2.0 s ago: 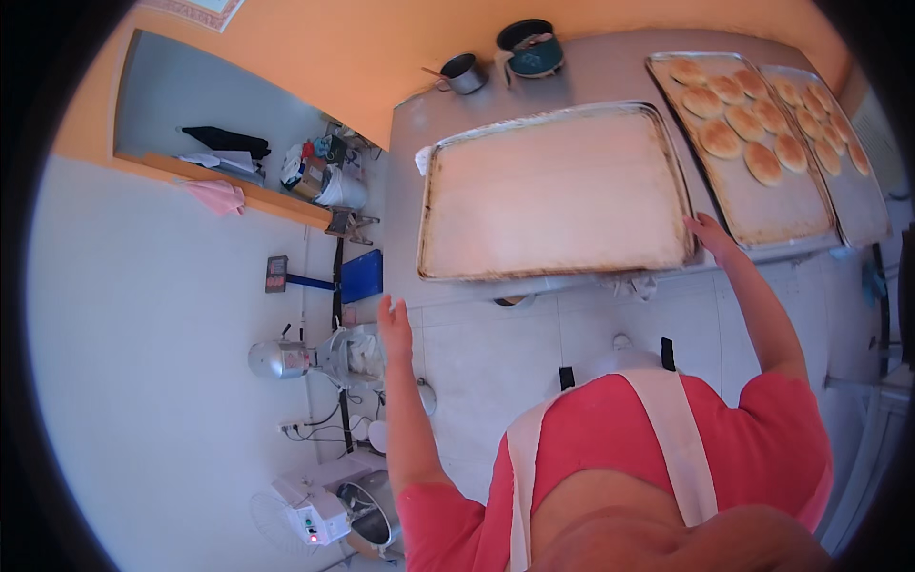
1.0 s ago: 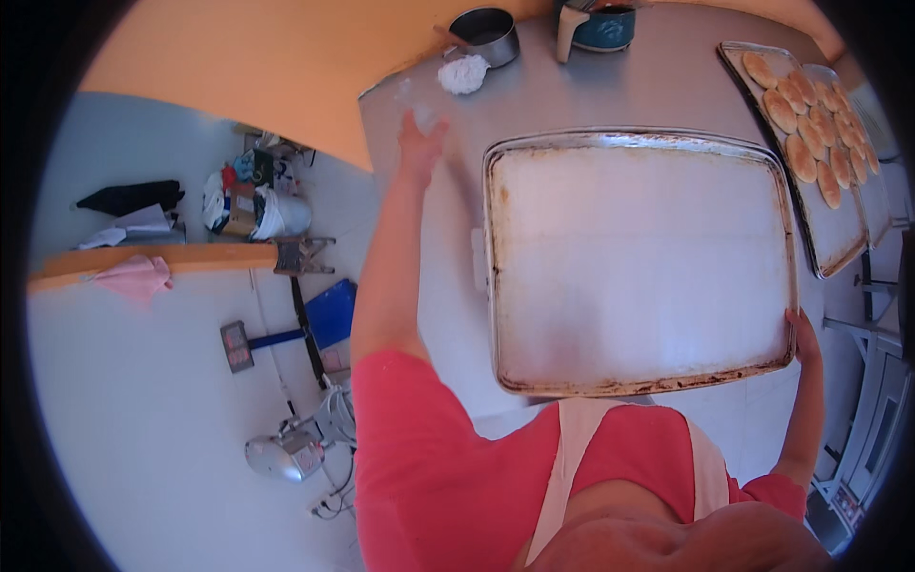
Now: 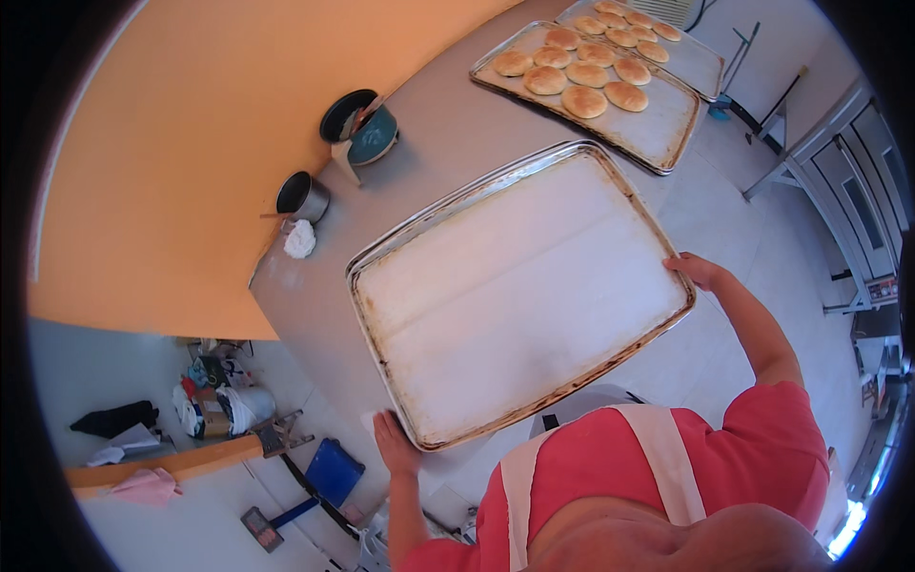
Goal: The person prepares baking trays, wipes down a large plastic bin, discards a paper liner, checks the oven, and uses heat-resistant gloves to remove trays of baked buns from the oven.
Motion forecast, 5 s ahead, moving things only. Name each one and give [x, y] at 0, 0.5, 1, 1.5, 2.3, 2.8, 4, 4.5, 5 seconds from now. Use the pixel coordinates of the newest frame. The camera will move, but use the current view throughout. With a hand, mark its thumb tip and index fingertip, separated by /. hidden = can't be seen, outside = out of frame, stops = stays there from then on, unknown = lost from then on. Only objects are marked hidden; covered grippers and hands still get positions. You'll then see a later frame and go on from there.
stack of empty metal baking trays: [518, 293] [512, 295] [463, 348] [433, 372] stops
white plastic dough scraper: [372, 423] [403, 446] [439, 471] [438, 458] [487, 395] [532, 296] hidden hidden hidden
round golden bun: [583, 102] [583, 102] [583, 102] [583, 102] [583, 102] [583, 102] [617, 137] [605, 123] [623, 124]
left hand: [413, 429]/[386, 415] [476, 454]/[469, 439] [421, 478]/[428, 461] [418, 463]/[421, 446] [463, 405]/[461, 389] [525, 314]/[515, 296] [624, 155]/[599, 127] [600, 135]/[591, 120] [621, 152]/[613, 133]
right hand: [664, 264]/[664, 267] [646, 292]/[646, 300] [577, 419]/[577, 413] [574, 327]/[590, 292] [639, 384]/[647, 362] [718, 394]/[722, 379] [726, 310]/[725, 298] [730, 318]/[728, 306] [732, 315]/[730, 304]

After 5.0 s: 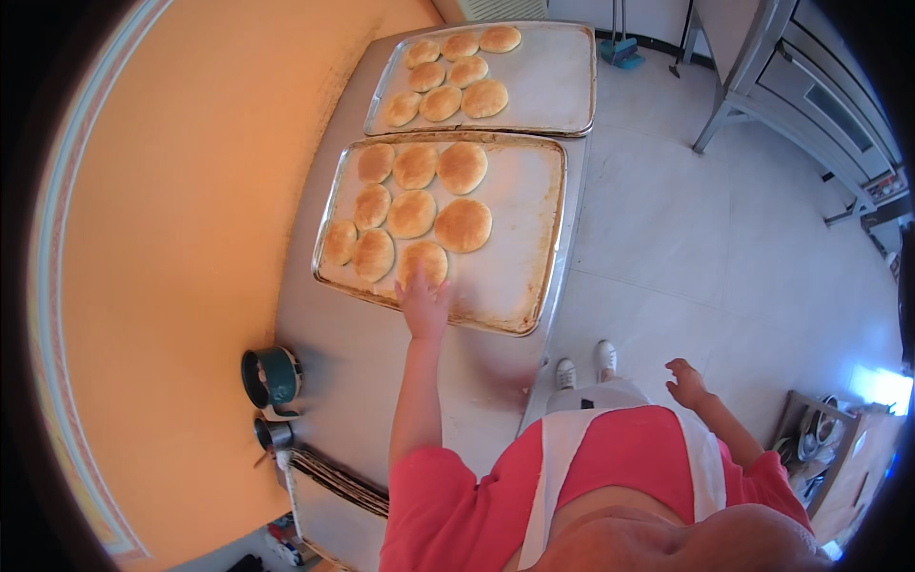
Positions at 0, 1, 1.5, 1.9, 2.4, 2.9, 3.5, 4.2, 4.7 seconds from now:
large white plastic bin: hidden hidden hidden hidden hidden [569, 448] [741, 484] [785, 515] [783, 546]
brown parchment paper liner: hidden hidden hidden hidden hidden [569, 449] [740, 482] [788, 512] [787, 544]
left hand: [446, 287]/[426, 266] [490, 522]/[472, 519] [474, 545]/[457, 539] [481, 497]/[463, 481] [485, 498]/[468, 481] [487, 486]/[469, 476] [591, 463]/[594, 451] [660, 483]/[668, 466] outside/[686, 531]
right hand: [668, 386]/[666, 368] [535, 344]/[509, 328] [565, 456]/[559, 431] [506, 444]/[512, 416] [480, 393]/[492, 378] [657, 472]/[646, 460] outside/[778, 543] outside/[804, 558] [788, 571]/[813, 544]

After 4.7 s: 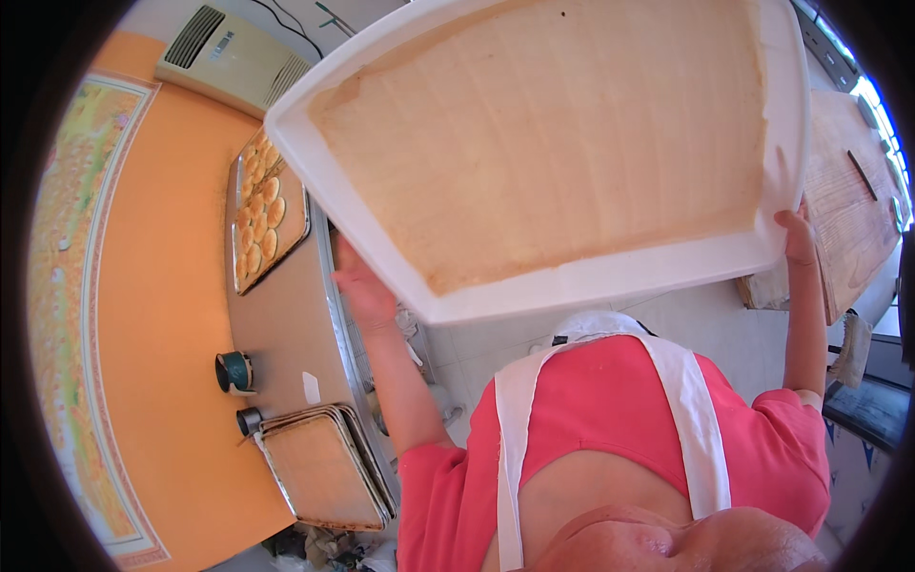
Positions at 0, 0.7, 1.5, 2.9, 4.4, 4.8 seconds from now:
large white plastic bin: [540, 143] [526, 150] [484, 169] [361, 199] [373, 343] [343, 377]
brown parchment paper liner: [540, 136] [546, 148] [498, 161] [328, 185] [351, 355] [331, 382]
left hand: [330, 274]/[362, 226] [408, 301]/[384, 242] [418, 299]/[354, 200] [260, 451]/[257, 419] [350, 426]/[331, 426] [404, 428]/[391, 437]
right hand: [782, 218]/[770, 163] [751, 162]/[742, 147] [706, 178]/[703, 165] [735, 193]/[709, 130] [416, 324]/[405, 285] [416, 370]/[408, 374]

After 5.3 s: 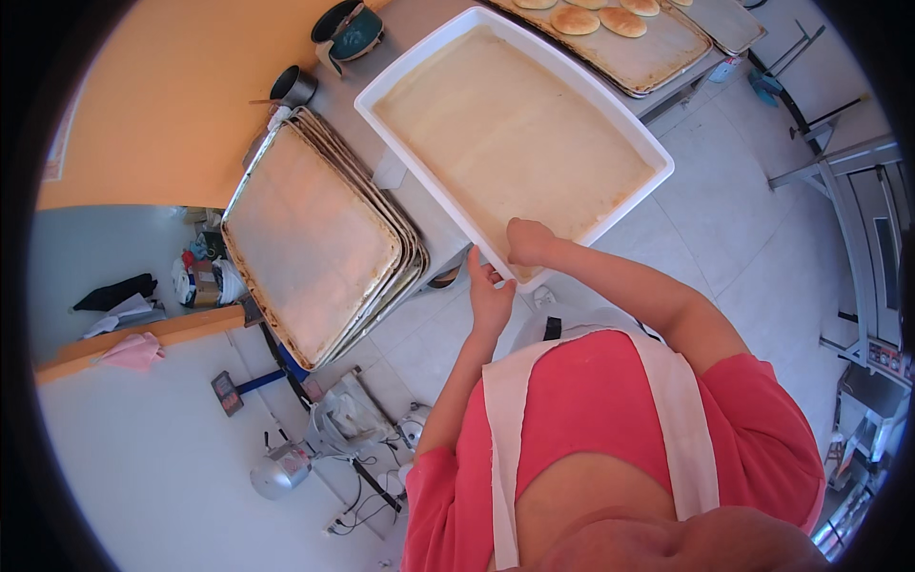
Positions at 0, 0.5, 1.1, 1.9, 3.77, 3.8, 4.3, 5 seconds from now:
large white plastic bin: [512, 146] [512, 151] [512, 151] [507, 153] [518, 128] stops
brown parchment paper liner: [512, 146] [508, 149] [519, 126] [519, 149] [462, 133] [462, 135] [469, 136] [542, 134]
left hand: [511, 284]/[476, 250] [501, 286]/[474, 254] [490, 202]/[501, 196] [436, 211]/[454, 202] [477, 220]/[477, 200] [474, 219]/[474, 199] [472, 214]/[468, 194] [482, 248]/[477, 229]
right hand: [518, 256]/[516, 239] [525, 222]/[526, 221] [523, 212]/[512, 207] [604, 111]/[598, 89] [540, 143]/[514, 121] [540, 146]/[514, 124] [559, 167]/[528, 140] [629, 97]/[617, 101]

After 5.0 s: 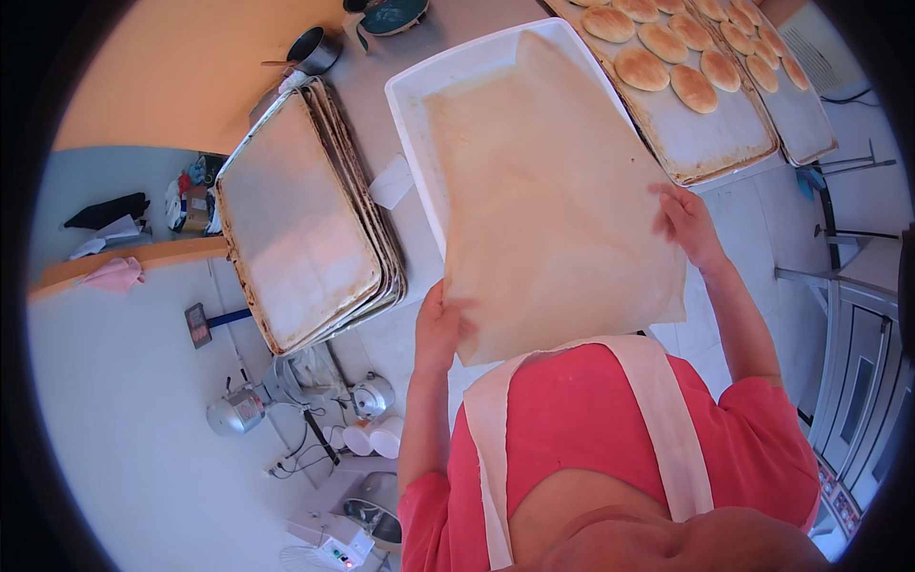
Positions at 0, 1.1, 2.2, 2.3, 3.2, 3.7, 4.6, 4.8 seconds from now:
brown parchment paper liner: [555, 207] [552, 305] [518, 154] [516, 159] [531, 191] [543, 188] [817, 302] [841, 305]
left hand: [456, 307]/[459, 281] [361, 355]/[365, 309] [526, 241]/[504, 180] [529, 255]/[511, 199] [509, 288]/[501, 287] [551, 265]/[537, 238] [812, 325]/[808, 311] [832, 284]/[828, 283]
right hand: [664, 197]/[650, 192] [737, 187]/[709, 161] [583, 154]/[583, 101] [574, 148]/[575, 95] [602, 157]/[593, 144] [552, 243]/[540, 218] [798, 328]/[790, 316] [816, 357]/[834, 354]

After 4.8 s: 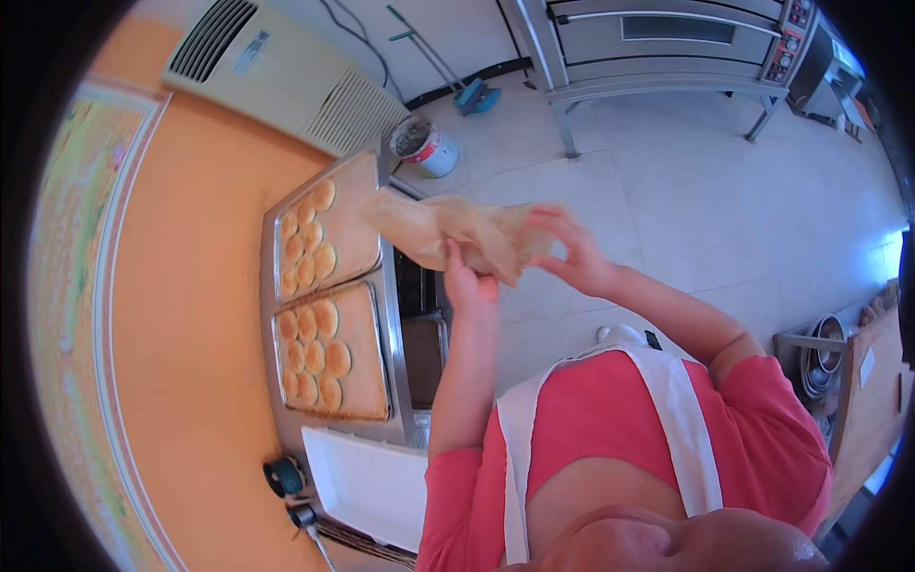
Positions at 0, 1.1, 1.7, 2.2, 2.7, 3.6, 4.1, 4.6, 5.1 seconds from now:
large white plastic bin: [369, 483] [369, 483] [369, 483] [369, 483] [369, 483] [376, 529] [398, 556] [393, 550] [382, 566]
brown parchment paper liner: [460, 236] [380, 78] [399, 135] [399, 135] hidden hidden hidden hidden hidden
left hand: [450, 242]/[464, 228] [417, 128]/[403, 118] [461, 254]/[451, 267] [543, 283]/[537, 296] [622, 318]/[614, 332] [481, 499]/[513, 522] [496, 524]/outside [505, 512]/[508, 570] [497, 536]/outside
right hand: [537, 263]/[535, 217] [414, 71]/[401, 65] [407, 128]/[394, 124] [493, 140]/[484, 151] [455, 291]/[444, 305] [430, 451]/[436, 465] [450, 460]/[444, 463] outside [474, 515]/[470, 538]

